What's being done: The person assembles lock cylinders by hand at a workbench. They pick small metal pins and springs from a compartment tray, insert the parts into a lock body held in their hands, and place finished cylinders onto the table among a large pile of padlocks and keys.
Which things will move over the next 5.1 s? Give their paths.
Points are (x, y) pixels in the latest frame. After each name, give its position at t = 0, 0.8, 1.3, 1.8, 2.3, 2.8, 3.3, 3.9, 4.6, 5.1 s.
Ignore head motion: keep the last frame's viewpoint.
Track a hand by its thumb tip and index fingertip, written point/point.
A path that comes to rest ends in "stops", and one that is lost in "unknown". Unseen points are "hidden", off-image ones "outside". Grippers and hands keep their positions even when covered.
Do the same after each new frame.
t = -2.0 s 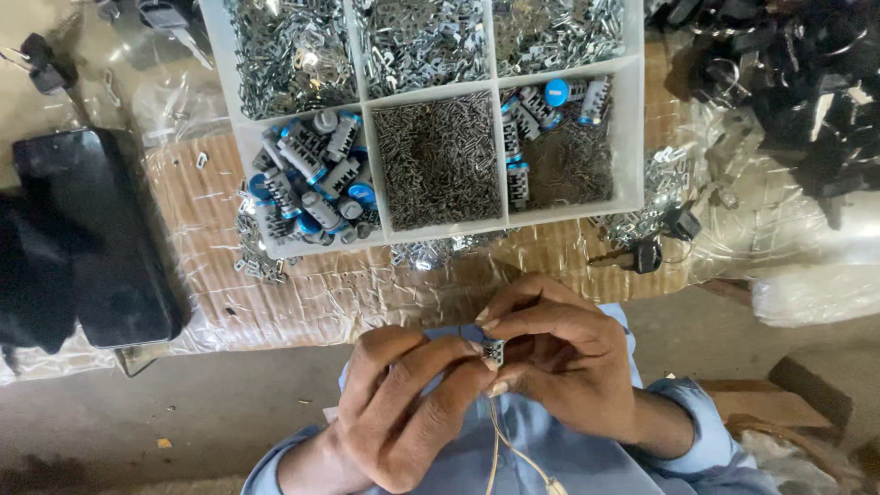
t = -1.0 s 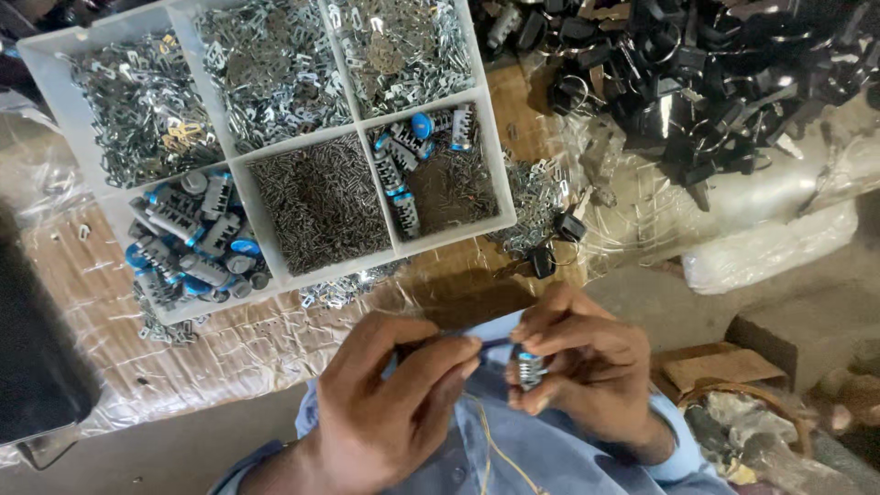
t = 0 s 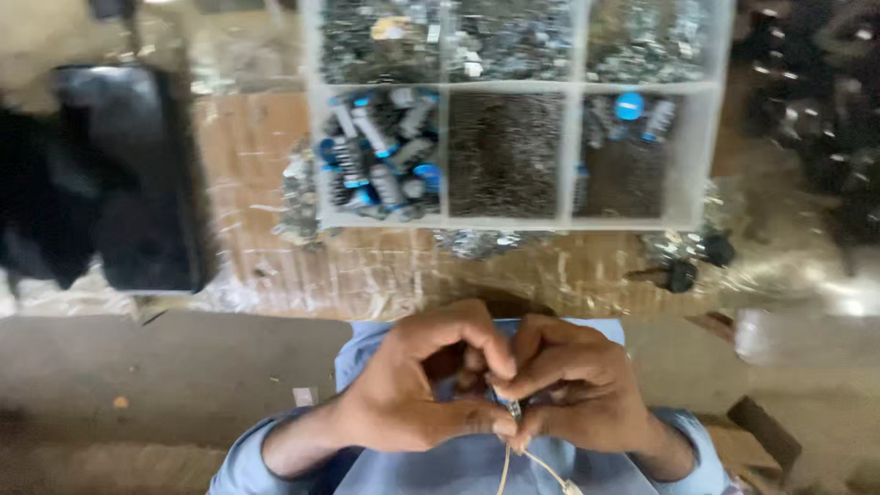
grey lock cylinder with blue cap: (507, 399) (515, 348) (682, 361) (552, 347) (528, 364) hidden hidden hidden hidden hidden
black-headed keys on a ring: (696, 263) (696, 263) (696, 263) (476, 311) (459, 367) hidden hidden hidden hidden hidden
grey lock cylinder with blue cap: (628, 107) (628, 107) (628, 107) (628, 107) (628, 107) hidden hidden (708, 92) (621, 110) (612, 128)
left hand: (515, 419)/(515, 364) (495, 378)/(492, 365) (614, 357)/(640, 312) (538, 344)/(514, 323) (520, 375)/(500, 363) (490, 166)/(504, 147) (512, 164)/(512, 153) (499, 173)/(494, 155) (519, 168)/(515, 153) (550, 172)/(546, 144)
right hand: (514, 424)/(512, 379) (516, 379)/(520, 330) (673, 394)/(672, 345) (594, 352)/(587, 330) (552, 368)/(548, 349) (631, 147)/(629, 110) (648, 154)/(641, 124) (717, 95)/(714, 85) (636, 133)/(620, 112) (593, 171)/(606, 102)

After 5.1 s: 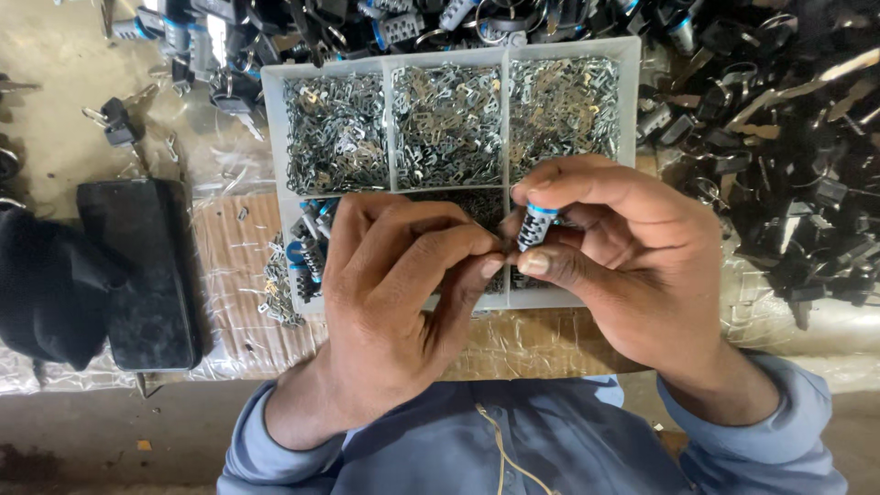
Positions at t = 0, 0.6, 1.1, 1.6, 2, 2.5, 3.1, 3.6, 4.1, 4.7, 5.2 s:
grey lock cylinder with blue cap: (535, 227) (510, 257) (512, 236) (505, 259) (503, 257) (503, 256) (493, 258) (502, 264) (524, 210) (510, 251) (520, 221)
left hand: (491, 260)/(481, 241) (494, 270)/(472, 252) (481, 255)/(463, 234) (479, 261)/(444, 248) (484, 268)/(440, 265) (478, 272)/(434, 266) (474, 268)/(431, 259) (483, 281)/(438, 274) (455, 240)/(464, 220) (478, 269)/(438, 261) (478, 242)/(475, 220)
right hand: (531, 255)/(534, 198) (510, 273)/(517, 226) (517, 259)/(520, 206) (513, 276)/(521, 231) (512, 267)/(514, 235) (508, 262)/(513, 228) (508, 265)/(502, 244) (503, 278)/(510, 256) (527, 236)/(538, 170) (511, 271)/(528, 227) (523, 241)/(535, 187)

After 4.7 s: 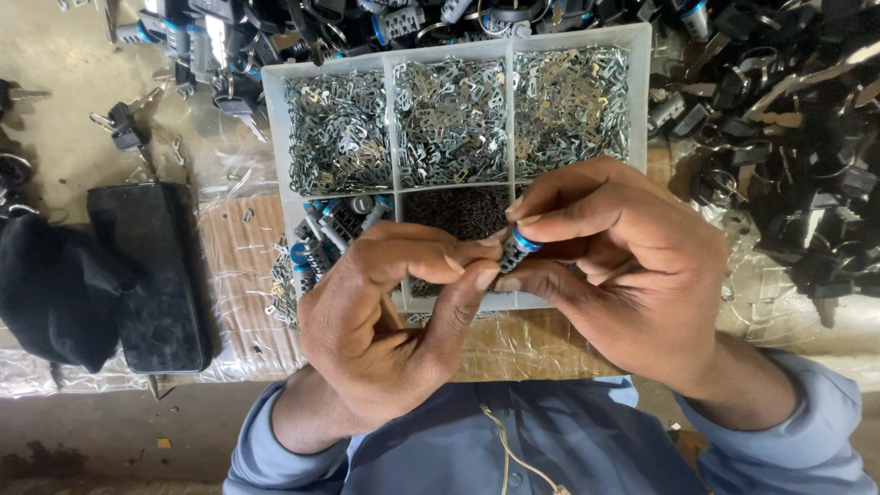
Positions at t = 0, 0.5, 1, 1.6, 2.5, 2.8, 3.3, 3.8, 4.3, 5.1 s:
grey lock cylinder with blue cap: (517, 249) (526, 218) (518, 234) (517, 248) (506, 256) (526, 217) (517, 251) (514, 251) (522, 240) (562, 248)
left hand: (484, 268)/(443, 261) (485, 240)/(481, 218) (481, 262)/(473, 240) (486, 265)/(454, 246) (486, 270)/(451, 261) (482, 240)/(468, 221) (484, 266)/(453, 246) (494, 259)/(457, 241) (477, 264)/(449, 242) (473, 240)/(457, 229)
right hand: (518, 270)/(536, 224) (531, 239)/(542, 182) (526, 251)/(532, 198) (518, 265)/(534, 221) (509, 277)/(513, 237) (528, 246)/(538, 190) (514, 266)/(530, 217) (518, 261)/(533, 217) (519, 261)/(535, 209) (565, 287)/(586, 233)

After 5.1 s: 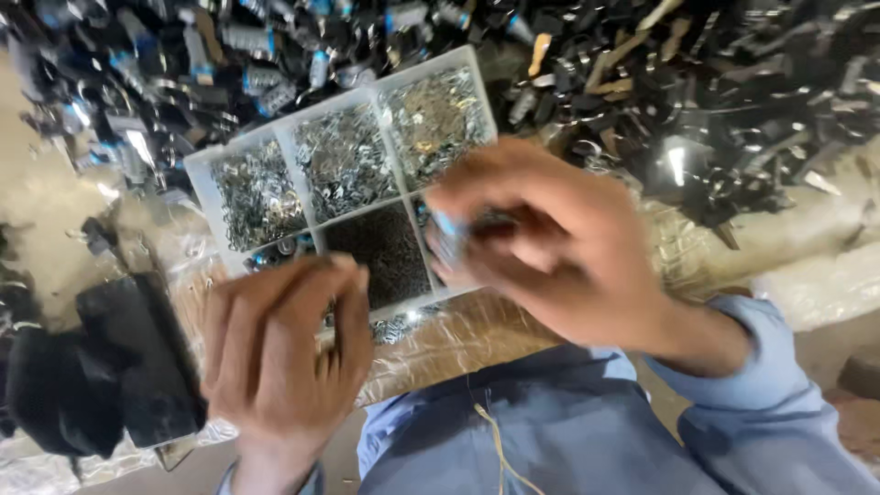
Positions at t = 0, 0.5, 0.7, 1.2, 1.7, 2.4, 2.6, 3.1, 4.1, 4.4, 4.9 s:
grey lock cylinder with blue cap: (448, 239) (560, 400) (566, 371) (758, 309) (667, 288) (437, 444) (447, 424) (475, 397) (535, 405) (529, 393) (527, 395)
black-headed keys on a ring: hidden outside (652, 78) (647, 328) (584, 287) stops
left hand: (370, 252)/(344, 245) (560, 44)/(572, 22) (585, 29)/(575, 29) (575, 366)/(579, 349) (430, 389)/(442, 367) (373, 391)/(311, 356) (375, 416)/(350, 387) (448, 407)/(440, 402) (477, 383)/(473, 349) (447, 397)/(447, 387) (507, 408)/(506, 393)
right hand: (466, 272)/(458, 222) (564, 418)/(571, 382) (568, 396)/(578, 361) (717, 327)/(759, 288) (653, 313)/(685, 263) (450, 472)/(433, 431) (458, 455)/(444, 411) (480, 421)/(475, 381) (538, 432)/(536, 381) (532, 423)/(532, 366) (530, 427)/(528, 373)

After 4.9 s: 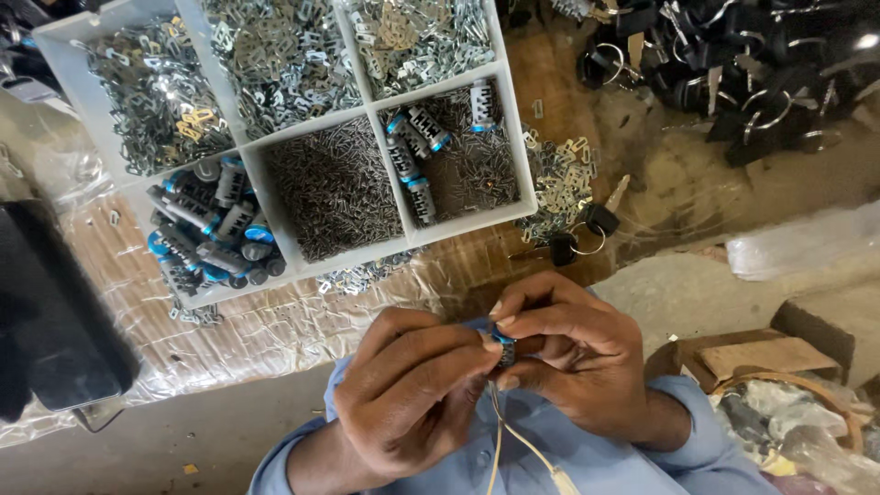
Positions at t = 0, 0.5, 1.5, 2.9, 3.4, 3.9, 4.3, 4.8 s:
grey lock cylinder with blue cap: (505, 348) (517, 363) (501, 352) (447, 367) (455, 350) (464, 361) (524, 348) (506, 360)
left hand: (483, 364)/(484, 349) (494, 368)/(489, 316) (459, 365)/(450, 359) (334, 362)/(296, 335) (326, 373)/(309, 379) (459, 405)/(445, 383) (453, 322)/(406, 266) (403, 347)/(392, 340)
right hand: (506, 381)/(508, 326) (524, 403)/(523, 351) (503, 387)/(507, 328) (458, 393)/(439, 346) (457, 381)/(446, 326) (480, 396)/(463, 358) (520, 381)/(522, 323) (507, 397)/(506, 341)

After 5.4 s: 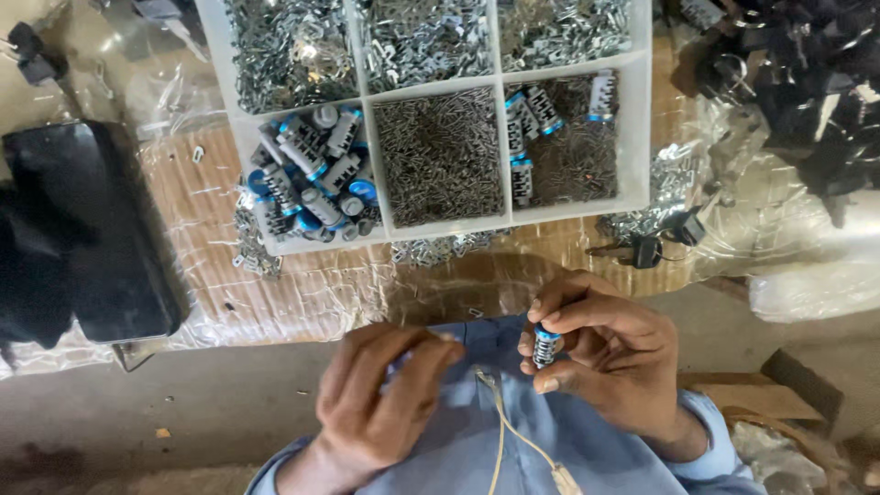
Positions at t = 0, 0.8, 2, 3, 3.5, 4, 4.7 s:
grey lock cylinder with blue cap: (545, 346) (526, 344) (640, 351) (522, 332) (561, 318) (606, 302) (484, 343)
black-headed keys on a ring: (665, 241) (665, 241) (665, 241) (665, 241) (665, 241) (459, 347) (362, 369)
left hand: (449, 341)/(442, 326) (450, 335)/(449, 329) (570, 300)/(567, 250) (496, 354)/(500, 351) (573, 375)/(562, 324) (522, 324)/(516, 299) (413, 362)/(396, 356)
right hand: (538, 381)/(546, 323) (523, 368)/(528, 317) (626, 389)/(649, 334) (519, 362)/(525, 314) (588, 382)/(597, 348) (621, 308)/(631, 290) (503, 347)/(499, 329)

